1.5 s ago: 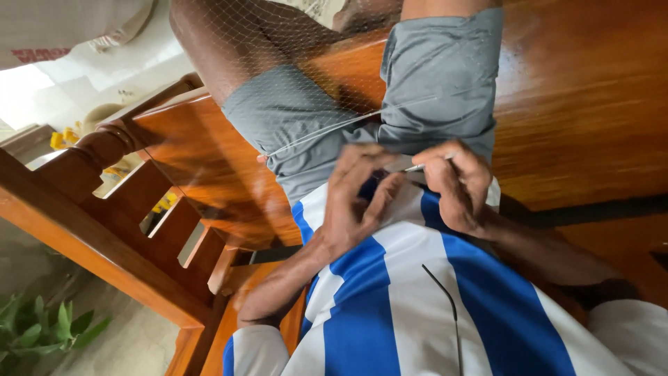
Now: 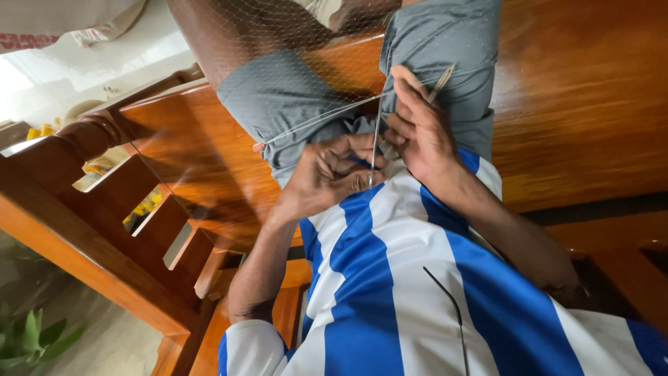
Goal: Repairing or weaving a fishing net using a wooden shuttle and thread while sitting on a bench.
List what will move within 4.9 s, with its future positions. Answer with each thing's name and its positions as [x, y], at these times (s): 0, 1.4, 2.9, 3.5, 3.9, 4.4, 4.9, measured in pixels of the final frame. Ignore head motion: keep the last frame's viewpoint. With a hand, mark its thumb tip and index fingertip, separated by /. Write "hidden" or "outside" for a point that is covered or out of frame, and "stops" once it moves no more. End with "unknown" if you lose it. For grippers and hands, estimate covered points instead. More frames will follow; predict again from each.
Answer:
small metal scissors: [375, 146] [377, 113] [312, 139] [341, 162] [351, 163] [375, 165] [373, 163]
wooden netting shuttle: [434, 92] [443, 105] [438, 101] [462, 106] [470, 105] [463, 104] [464, 106]
fine mesh fishing net: [318, 63] [333, 44] [324, 71] [328, 63] [345, 66] [350, 73] [348, 76]
left hand: [377, 181]/[379, 142] [361, 141]/[384, 126] [317, 170]/[318, 136] [336, 195]/[346, 161] [350, 197]/[356, 158] [364, 196]/[383, 157] [362, 195]/[379, 157]
right hand: [397, 86]/[394, 70] [402, 96]/[407, 107] [389, 99]/[390, 95] [432, 88]/[420, 82] [434, 101]/[422, 103] [439, 108]/[423, 110] [439, 110]/[425, 111]

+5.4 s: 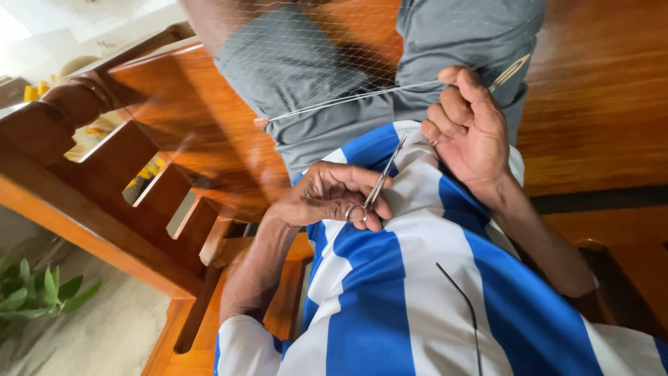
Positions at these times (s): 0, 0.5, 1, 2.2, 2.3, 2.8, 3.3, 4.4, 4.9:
small metal scissors: [380, 184] [182, 102] [351, 162] [391, 117] [392, 118] [393, 116] [185, 111] [208, 131] [208, 131]
wooden netting shuttle: [495, 86] [483, 96] [436, 94] [429, 77] [430, 77] [430, 75] [442, 80] hidden hidden
fine mesh fishing net: [339, 50] [335, 44] [341, 48] [337, 43] [338, 44] [335, 49] [330, 47] [321, 60] [321, 60]
left hand: [358, 216]/[389, 183] [205, 117]/[191, 108] [348, 169]/[346, 119] [383, 139]/[394, 105] [383, 139]/[394, 104] [387, 145]/[393, 105] [226, 130]/[223, 117] [315, 193]/[359, 187] [364, 211]/[376, 178]
right hand: [461, 77]/[446, 80] [426, 97]/[433, 99] [387, 105]/[388, 108] [388, 89]/[381, 95] [389, 88]/[380, 93] [388, 93]/[381, 99] [425, 104]/[411, 87] [327, 200]/[328, 204] [416, 183]/[413, 176]

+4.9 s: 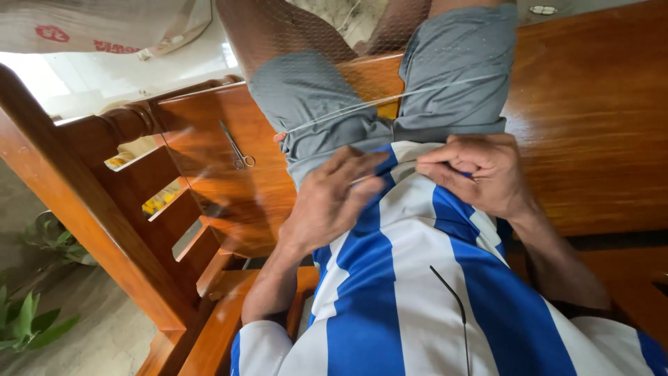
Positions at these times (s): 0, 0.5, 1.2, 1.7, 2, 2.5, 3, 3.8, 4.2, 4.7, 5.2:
wooden netting shuttle: hidden hidden hidden [296, 108] [313, 94] [310, 125] [311, 118] [314, 107] [320, 85] [358, 92] [368, 93]
fine mesh fishing net: [350, 61] [350, 61] [350, 61] [350, 61] [350, 61] [350, 61] [350, 61] [350, 61] [357, 51] [365, 52] [364, 56]
left hand: [377, 182]/[387, 157] [382, 194]/[387, 181] [371, 185]/[374, 174] [267, 102]/[294, 61] [308, 89]/[342, 68] [283, 122]/[316, 116] [351, 203]/[368, 167] [321, 107]/[322, 99] [324, 83]/[324, 78] [357, 89]/[355, 91] [361, 85]/[358, 92]
right hand: [420, 171]/[417, 163] [442, 166]/[445, 151] [441, 162]/[446, 148] [495, 92]/[488, 96] [547, 51]/[545, 52] [494, 125]/[502, 138] [603, 88]/[606, 94] [430, 123]/[430, 128] [419, 106]/[416, 114] [424, 104]/[418, 111] [425, 109]/[418, 115]

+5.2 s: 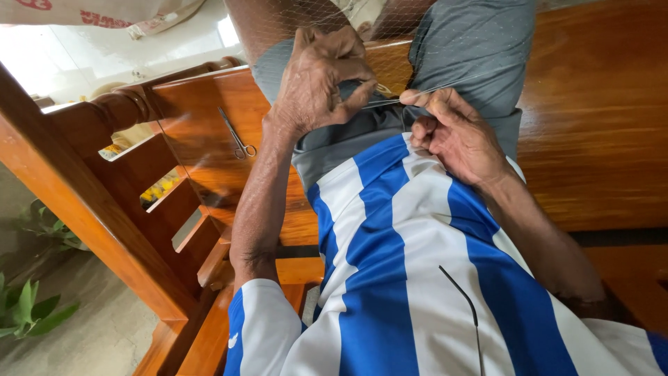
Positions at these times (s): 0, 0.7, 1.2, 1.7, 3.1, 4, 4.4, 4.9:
wooden netting shuttle: [378, 89] [383, 91] [426, 110] hidden [403, 169] [409, 238] [400, 267] [405, 262]
fine mesh fishing net: [376, 50] [379, 51] [373, 46] [369, 47] [360, 53] stops
left hand: [371, 81]/[367, 87] [382, 81]/[383, 89] [410, 97]/[428, 76] [419, 108]/[421, 105] [384, 184]/[397, 172] [399, 240]/[415, 236] [394, 265]/[412, 264] [395, 262]/[416, 261]
right hand: [437, 106]/[430, 112] [436, 103]/[436, 113] [454, 112]/[449, 119] [468, 115]/[462, 119] [413, 145]/[402, 142] [442, 121]/[439, 127] [452, 114]/[449, 120] [429, 107]/[424, 112]

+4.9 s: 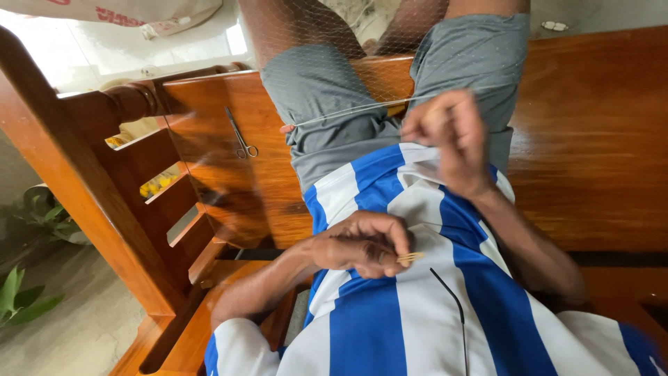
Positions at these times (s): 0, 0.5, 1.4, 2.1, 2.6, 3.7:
wooden netting shuttle: [401, 258] [403, 203] [406, 106] [394, 103] [386, 101] hidden
fine mesh fishing net: [365, 61] [365, 61] [352, 49] [358, 50] [352, 40] [364, 42]
left hand: [392, 258]/[412, 257] [349, 7]/[355, 18] [382, 95]/[406, 88] [365, 98]/[377, 75] [361, 93]/[388, 98] [405, 115]/[425, 87]
right hand: [432, 112]/[427, 117] [435, 109]/[435, 112] [439, 82]/[442, 90] [422, 85]/[426, 94] [421, 85]/[426, 92] [410, 104]/[402, 92]

